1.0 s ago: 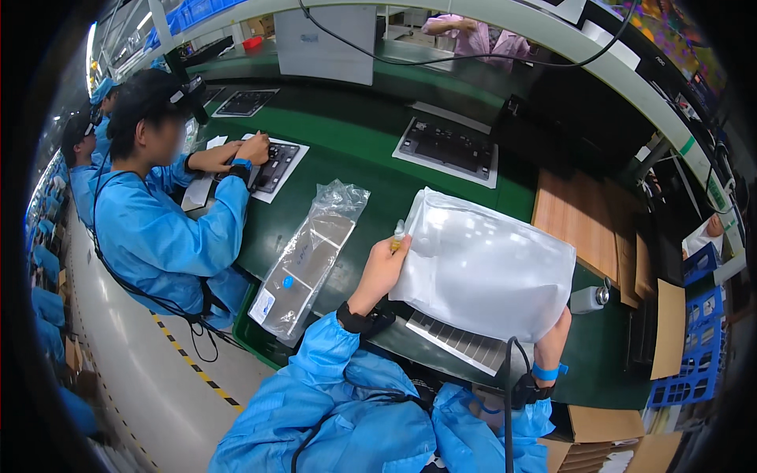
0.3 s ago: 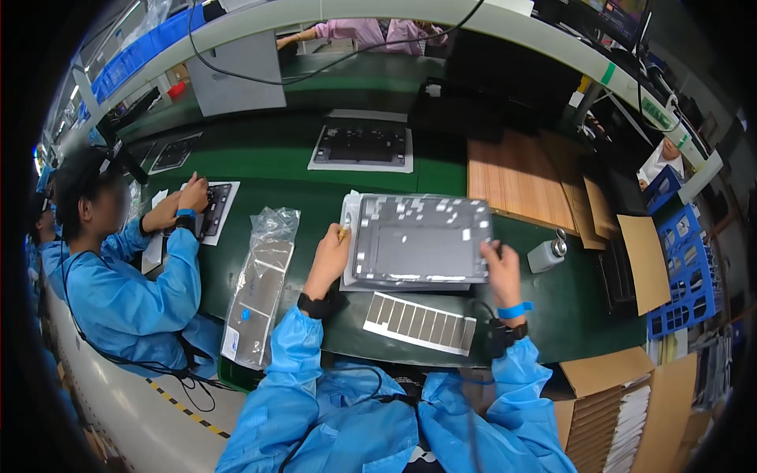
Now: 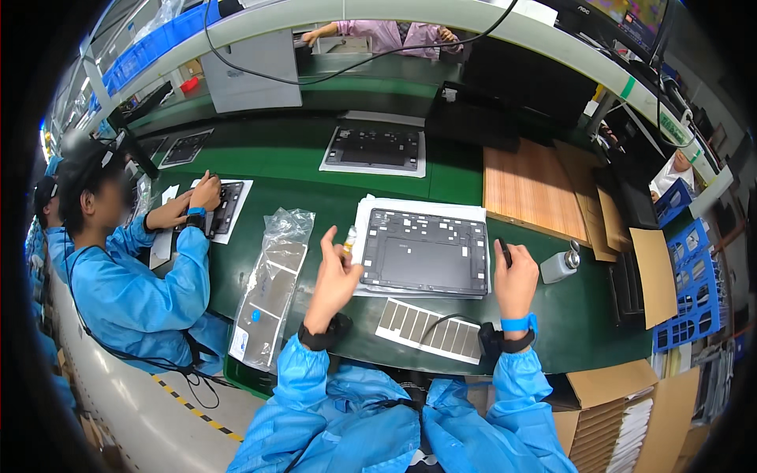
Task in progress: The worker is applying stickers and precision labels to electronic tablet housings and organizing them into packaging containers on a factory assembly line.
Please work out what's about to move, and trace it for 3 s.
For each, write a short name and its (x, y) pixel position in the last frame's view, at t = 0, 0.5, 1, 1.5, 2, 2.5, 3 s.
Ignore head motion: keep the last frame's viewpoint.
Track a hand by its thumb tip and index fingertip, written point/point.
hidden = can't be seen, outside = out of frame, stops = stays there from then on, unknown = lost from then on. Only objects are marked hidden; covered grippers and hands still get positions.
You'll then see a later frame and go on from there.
small yellow applicator bottle with white tip: (348, 246) (403, 256) (423, 216) (420, 220) (414, 218) (378, 290) (372, 359)
black tweezers: (505, 253) (429, 260) (446, 210) (440, 210) (431, 210) (414, 317) (460, 337)
left hand: (356, 266)/(332, 229) (412, 305)/(393, 235) (398, 278)/(409, 254) (402, 279)/(411, 256) (403, 278)/(411, 254) (392, 291)/(423, 291) (371, 344)/(394, 331)
right hand: (496, 248)/(500, 249) (398, 273)/(403, 266) (432, 216)/(438, 226) (427, 218)/(435, 227) (424, 216)/(431, 224) (395, 308)/(394, 307) (460, 334)/(457, 325)

